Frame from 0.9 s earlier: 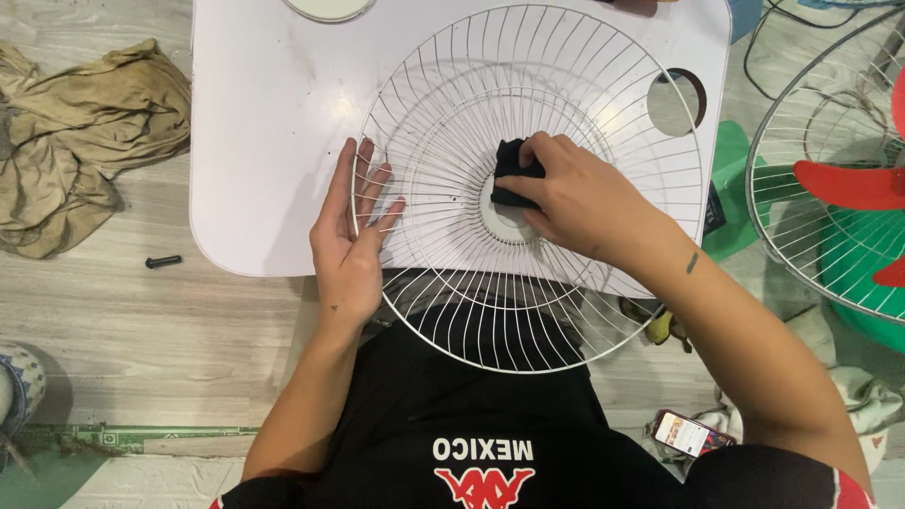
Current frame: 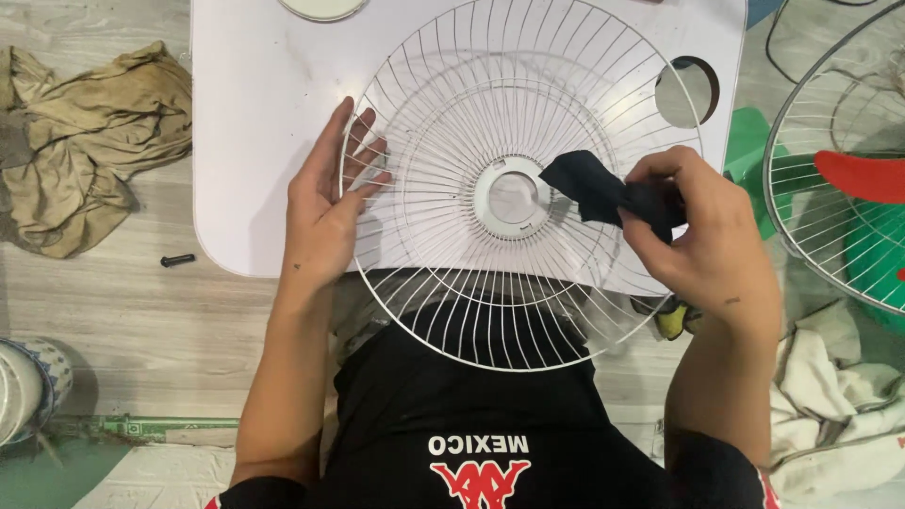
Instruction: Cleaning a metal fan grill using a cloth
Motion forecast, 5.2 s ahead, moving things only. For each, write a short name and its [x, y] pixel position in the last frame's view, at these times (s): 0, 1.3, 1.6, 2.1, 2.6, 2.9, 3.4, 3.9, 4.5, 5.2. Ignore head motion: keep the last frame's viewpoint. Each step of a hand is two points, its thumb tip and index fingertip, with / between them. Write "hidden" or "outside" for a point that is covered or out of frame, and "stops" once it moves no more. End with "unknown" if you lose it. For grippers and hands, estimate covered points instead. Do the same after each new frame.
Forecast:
small black cloth: [611, 191] [529, 259] [526, 244] [557, 268] [543, 264] [538, 266] [538, 263] [549, 273] [554, 291] [530, 171]
left hand: [369, 194]/[346, 101] [503, 282]/[512, 254] [493, 260]/[501, 238] [525, 289]/[540, 260] [524, 287]/[545, 261] [528, 289]/[535, 278] [532, 281]/[535, 258] [516, 274]/[525, 257] [502, 289]/[514, 285] [385, 215]/[345, 117]
right hand: [633, 222]/[635, 178] [526, 277]/[543, 252] [545, 287]/[557, 213] [542, 291]/[561, 250] [541, 304]/[574, 270] [532, 314]/[560, 280] [531, 307]/[555, 270] [544, 291]/[558, 238] [521, 312]/[534, 283] [519, 183]/[518, 161]

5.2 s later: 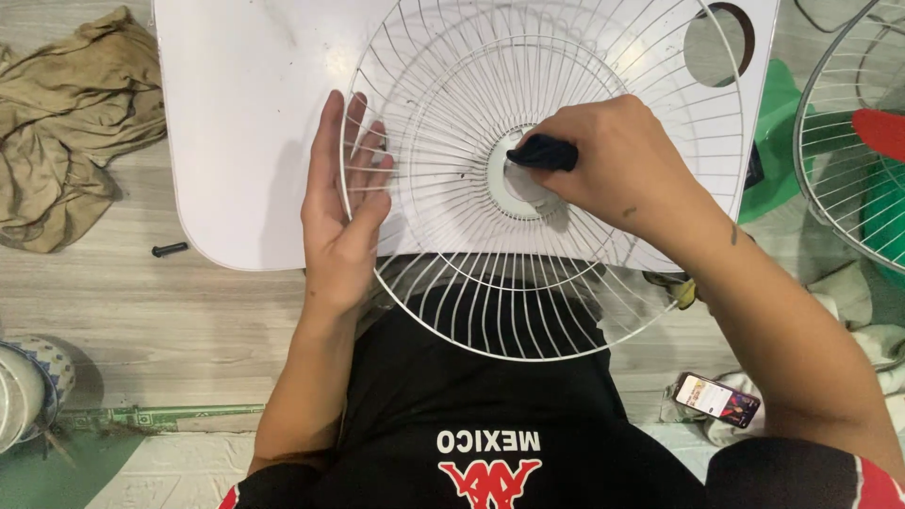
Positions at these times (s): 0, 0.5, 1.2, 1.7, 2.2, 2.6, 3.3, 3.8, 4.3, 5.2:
small black cloth: [544, 154] [533, 165] [523, 169] [526, 170] [521, 177] [523, 178] [521, 177] [523, 177] [567, 182] [578, 233]
left hand: [389, 208]/[340, 100] [391, 200]/[346, 113] [384, 193]/[365, 106] [383, 192]/[364, 105] [381, 193]/[366, 105] [382, 193]/[365, 104] [381, 187]/[364, 104] [383, 184]/[367, 102] [379, 180]/[358, 97] [548, 310]/[566, 269]
right hand: [532, 168]/[531, 143] [526, 183]/[515, 166] [510, 180]/[514, 169] [515, 186]/[516, 160] [512, 191]/[516, 170] [516, 193]/[516, 177] [511, 191]/[512, 169] [513, 188]/[516, 167] [558, 199]/[554, 173] outside

